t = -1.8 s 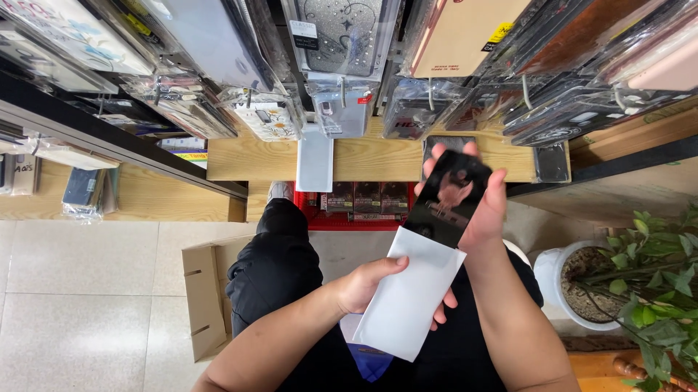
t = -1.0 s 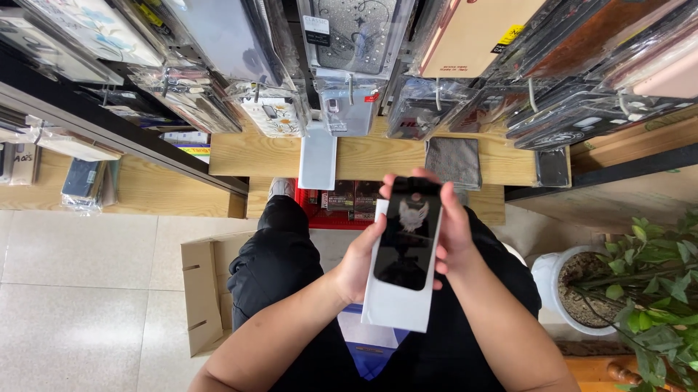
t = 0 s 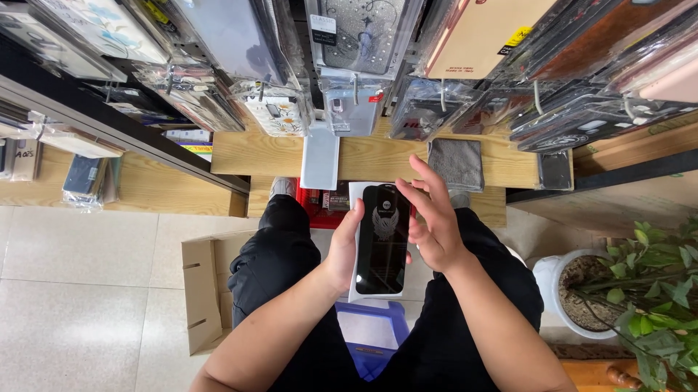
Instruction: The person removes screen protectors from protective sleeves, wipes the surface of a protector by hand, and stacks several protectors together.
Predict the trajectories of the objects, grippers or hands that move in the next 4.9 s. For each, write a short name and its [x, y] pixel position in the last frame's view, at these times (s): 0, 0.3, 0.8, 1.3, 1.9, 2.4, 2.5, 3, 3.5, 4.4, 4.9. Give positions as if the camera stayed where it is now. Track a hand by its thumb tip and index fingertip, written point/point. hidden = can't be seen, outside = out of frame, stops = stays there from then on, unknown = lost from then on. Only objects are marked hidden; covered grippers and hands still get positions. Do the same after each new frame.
black glass screen protector: [382, 240] [380, 240] [359, 222] [358, 220] [381, 238] [365, 224] [359, 220] [358, 215] [380, 241] [362, 217] [382, 244]
white protective sleeve: [376, 244] [377, 244] [353, 226] [352, 224] [375, 240] [360, 226] [355, 224] [354, 223] [374, 242] [357, 225] [374, 245]
left hand: [361, 197]/[410, 209] [360, 196]/[405, 203] [325, 172]/[374, 180] [328, 179]/[377, 182] [364, 192]/[407, 202] [343, 174]/[389, 186] [332, 174]/[381, 183] [335, 173]/[385, 186] [369, 194]/[408, 201] [338, 171]/[385, 183] [381, 198]/[408, 215]
right hand: [411, 229]/[397, 179] [402, 245]/[385, 192] [368, 303]/[341, 254] [378, 247]/[376, 230] [403, 224]/[402, 178] [368, 292]/[345, 240] [364, 306]/[336, 256] [363, 318]/[333, 273] [400, 256]/[377, 211] [357, 303]/[332, 260] [389, 257]/[373, 209]

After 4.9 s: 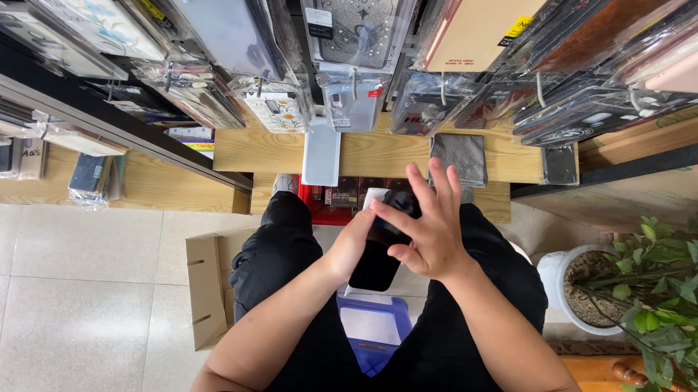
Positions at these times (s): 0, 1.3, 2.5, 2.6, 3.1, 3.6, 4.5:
black glass screen protector: [382, 241] [382, 229] [339, 192] [341, 194] [340, 192] [333, 194] [351, 201]
white protective sleeve: [373, 242] [367, 232] [326, 208] [331, 211] [332, 210] [330, 208] [335, 213]
left hand: [380, 195]/[408, 211] [361, 186]/[396, 189] [285, 161]/[340, 144] [296, 164]/[325, 141] [292, 167]/[314, 140] [284, 168]/[314, 141] [324, 169]/[336, 148]
right hand: [388, 254]/[372, 205] [408, 238]/[408, 173] [362, 299]/[339, 252] [362, 293]/[342, 248] [378, 283]/[359, 242] [392, 270]/[378, 223] [379, 302]/[355, 258]

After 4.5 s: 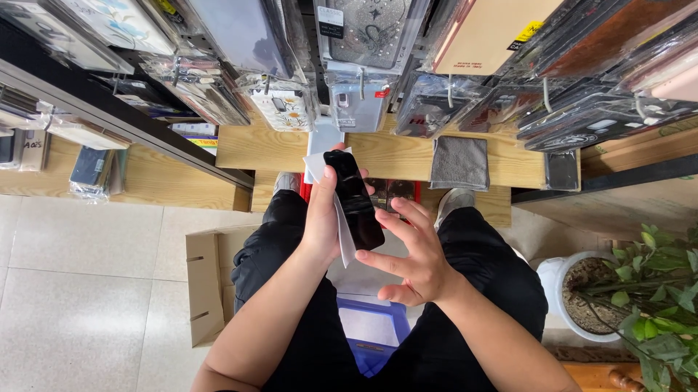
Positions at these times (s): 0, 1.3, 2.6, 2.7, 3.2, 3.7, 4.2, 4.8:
black glass screen protector: [354, 200] [402, 220] [434, 218] [432, 219] [433, 218] [437, 216] [461, 189] [411, 194]
white protective sleeve: [338, 212] [380, 206] [380, 214] [380, 213] [378, 214] [380, 209] [388, 205] [391, 237]
left hand: [328, 167]/[341, 148] [411, 231]/[388, 163] [381, 188]/[378, 206] [380, 189]/[377, 205] [381, 193]/[379, 204] [382, 194]/[376, 202] [383, 209]/[384, 202] [401, 218]/[399, 215]
right hand: [381, 302]/[357, 257] [420, 210]/[404, 174] [483, 193]/[406, 195] [480, 190]/[405, 193] [479, 183]/[403, 193] [476, 201]/[430, 166] [513, 185]/[510, 155] [437, 201]/[420, 177]

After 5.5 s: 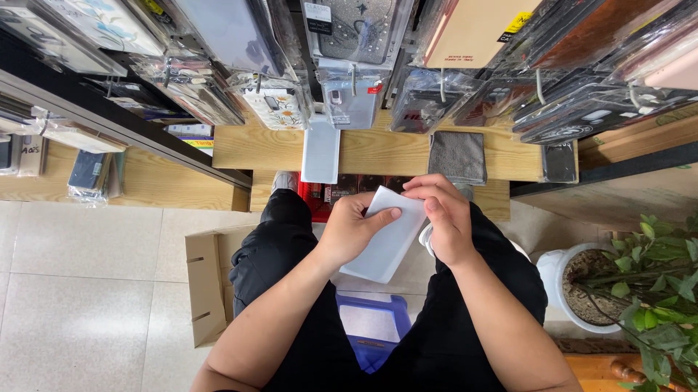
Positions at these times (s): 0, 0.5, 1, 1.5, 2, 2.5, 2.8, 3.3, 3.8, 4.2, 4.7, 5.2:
white protective sleeve: [385, 235] [384, 222] [366, 201] [363, 206] [397, 236] [388, 242] [380, 236] [341, 196] [355, 187] [322, 155] hidden hidden
stack of white sleeved screen protectors: [321, 152] [321, 152] [321, 152] [321, 152] [321, 152] [321, 152] [321, 152] [321, 152] [321, 152] [321, 152] [334, 150] [336, 148]
left hand: [401, 210]/[400, 209] [384, 190]/[384, 191] [366, 176]/[363, 176] [314, 162]/[334, 153] [406, 214]/[396, 221] [392, 200]/[383, 216] [370, 184]/[373, 211] [301, 136]/[323, 156] [336, 186]/[338, 161] [308, 151]/[314, 143] [341, 154]/[317, 142] [337, 161]/[306, 142]
right hand: [430, 197]/[403, 197] [400, 203]/[395, 197] [372, 227]/[388, 245] [358, 242]/[366, 263] [413, 200]/[410, 222] [411, 195]/[415, 214] [401, 198]/[402, 215] [358, 238]/[360, 257] [373, 230]/[372, 242] [369, 234]/[367, 233] [361, 237]/[362, 230] [365, 237]/[364, 228]

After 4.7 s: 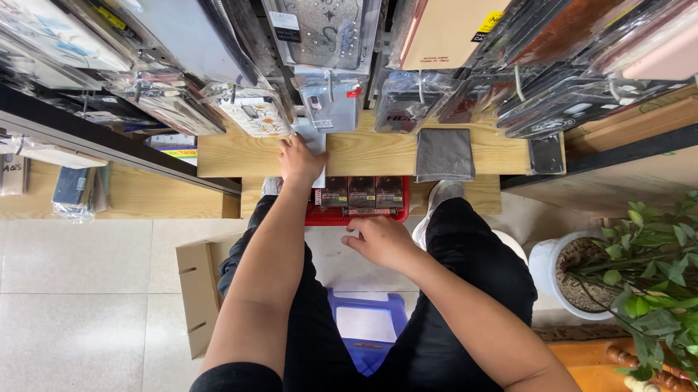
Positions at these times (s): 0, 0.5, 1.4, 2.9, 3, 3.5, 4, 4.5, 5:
stack of white sleeved screen protectors: [311, 156] [314, 153] [376, 186] [353, 264] [332, 289] [253, 279] [276, 301] [268, 294] [261, 276]
left hand: [327, 156]/[302, 145] [323, 163]/[291, 145] [384, 180]/[355, 151] [360, 184]/[350, 178] [356, 192]/[350, 174] [339, 238]/[363, 193] [358, 236]/[364, 193] [348, 221]/[358, 187] [337, 209]/[352, 182]
right hand: [349, 239]/[349, 232] [352, 240]/[352, 230] [380, 172]/[382, 159] [358, 215]/[363, 219] [354, 226]/[359, 234] [337, 246]/[338, 258] [354, 243]/[349, 268] [349, 236]/[342, 265] [356, 230]/[346, 252]

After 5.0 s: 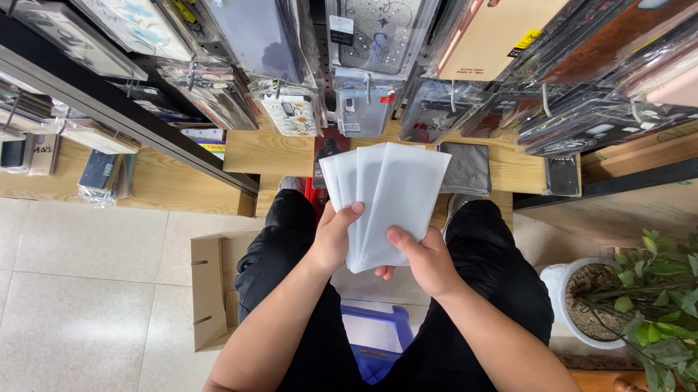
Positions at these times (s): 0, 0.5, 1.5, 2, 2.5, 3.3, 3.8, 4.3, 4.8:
stack of white sleeved screen protectors: [386, 205] [385, 202] [388, 196] [390, 192] [391, 190] [393, 184] [398, 181] [387, 194] [389, 196]
left hand: [370, 204]/[384, 182] [383, 212]/[379, 183] [372, 188]/[370, 176] [362, 187]/[369, 173] [351, 183]/[363, 177] [345, 174]/[358, 166] [341, 177]/[359, 164] [346, 183]/[360, 161] [396, 206]/[388, 182]
right hand: [386, 225]/[374, 247] [391, 221]/[376, 241] [397, 214]/[379, 232] [404, 210]/[384, 226] [409, 207]/[387, 225] [419, 202]/[397, 217] [424, 201]/[403, 215] [397, 218]/[407, 208] [387, 217]/[408, 198]

